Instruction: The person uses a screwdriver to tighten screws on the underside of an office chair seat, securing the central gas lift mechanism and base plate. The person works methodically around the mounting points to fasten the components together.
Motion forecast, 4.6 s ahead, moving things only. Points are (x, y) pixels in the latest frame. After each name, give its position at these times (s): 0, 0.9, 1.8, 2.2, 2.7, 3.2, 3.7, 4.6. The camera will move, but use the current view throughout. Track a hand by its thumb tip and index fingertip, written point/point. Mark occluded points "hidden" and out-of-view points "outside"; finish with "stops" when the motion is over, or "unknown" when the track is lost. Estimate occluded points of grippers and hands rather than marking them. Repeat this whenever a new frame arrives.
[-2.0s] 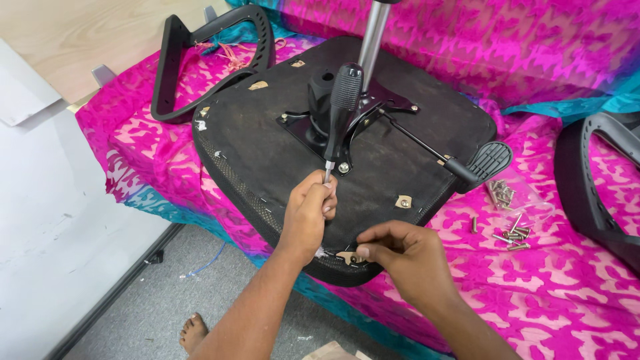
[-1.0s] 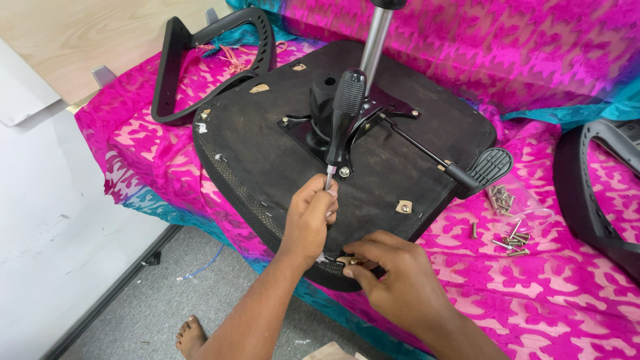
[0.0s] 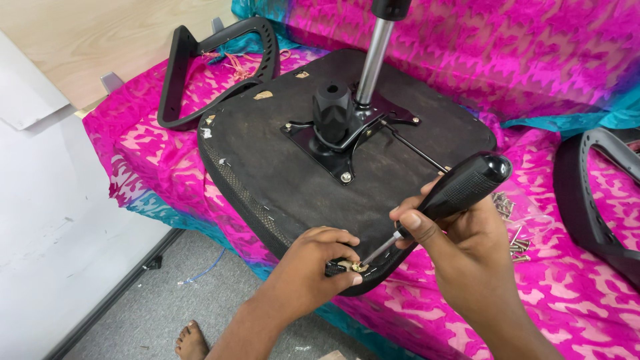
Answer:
black-handled screwdriver: (441, 202) (412, 207) (383, 203) (386, 208) (386, 208) (389, 204) (393, 195) (386, 207)
left hand: (359, 283)/(356, 265) (362, 275)/(366, 245) (382, 254)/(367, 215) (385, 240)/(380, 216) (387, 240)/(374, 186) (388, 226)/(383, 167) (399, 231)/(384, 198) (399, 238)/(386, 194)
right hand: (412, 215)/(427, 192) (380, 230)/(401, 200) (393, 194)/(402, 142) (399, 196)/(410, 150) (377, 213)/(395, 168) (407, 198)/(406, 156) (391, 195)/(403, 149) (407, 205)/(404, 161)

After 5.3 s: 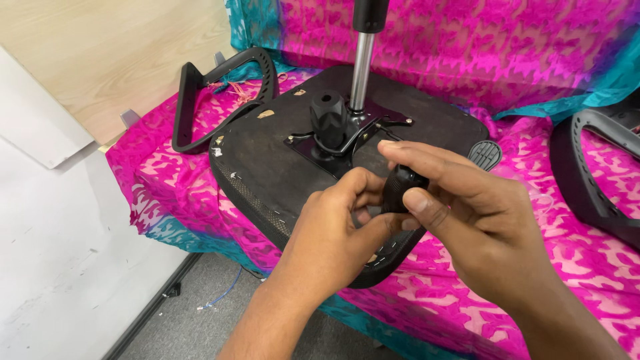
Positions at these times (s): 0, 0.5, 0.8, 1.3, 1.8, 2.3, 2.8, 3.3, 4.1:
black-handled screwdriver: (397, 198) (392, 196) (381, 199) (374, 196) (384, 197) (379, 209) (388, 203) stops
left hand: (410, 223)/(388, 196) (397, 226)/(381, 192) (383, 225)/(378, 172) (385, 222)/(365, 157) (392, 226)/(383, 187) (392, 237)/(378, 195) (394, 229)/(382, 193) (393, 235)/(372, 201) (396, 240)/(375, 197)
right hand: (409, 198)/(395, 157) (403, 194)/(397, 149) (391, 190)/(391, 147) (391, 195)/(382, 160) (398, 196)/(389, 155) (389, 211)/(375, 171) (395, 207)/(403, 139) (385, 213)/(385, 172) (387, 206)/(380, 168)

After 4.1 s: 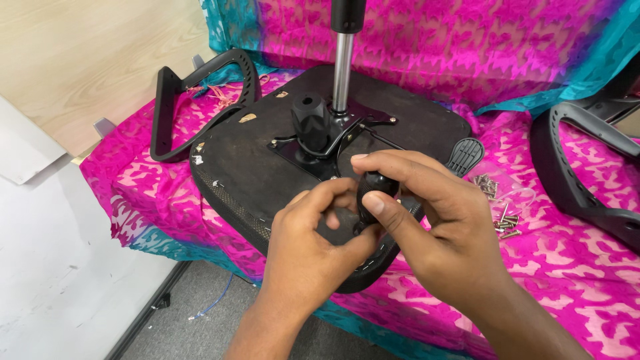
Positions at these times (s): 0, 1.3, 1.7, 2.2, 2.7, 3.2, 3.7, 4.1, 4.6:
black-handled screwdriver: (370, 198) (362, 197) (386, 196) (378, 186) (365, 189) (368, 185) (365, 181) (364, 188) (365, 183)
left hand: (381, 234)/(358, 192) (370, 229)/(363, 196) (392, 230)/(365, 192) (382, 223)/(366, 173) (382, 225)/(355, 147) (382, 223)/(354, 170) (382, 223)/(354, 169) (383, 218)/(358, 152) (380, 218)/(357, 154)
right hand: (368, 201)/(359, 163) (373, 203)/(362, 164) (366, 210)/(378, 157) (369, 195)/(371, 157) (374, 191)/(367, 148) (366, 188)/(366, 149) (354, 188)/(354, 150) (364, 172)/(361, 141) (353, 192)/(360, 146)

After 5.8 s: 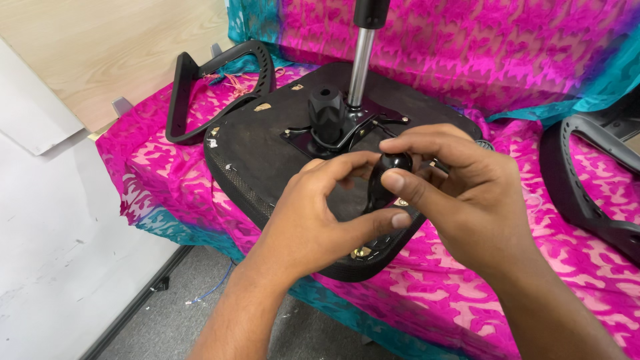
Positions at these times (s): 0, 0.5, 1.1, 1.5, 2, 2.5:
black-handled screwdriver: (382, 187) (398, 184) (396, 184) (394, 185) (391, 187) (386, 189)
left hand: (397, 223)/(374, 164) (399, 222)/(381, 174) (394, 214)/(380, 173) (394, 217)/(377, 176) (393, 221)/(376, 181) (390, 221)/(379, 176)
right hand: (390, 181)/(389, 149) (380, 189)/(390, 151) (388, 186)/(393, 149) (382, 193)/(392, 149) (384, 200)/(391, 152) (384, 199)/(392, 153)

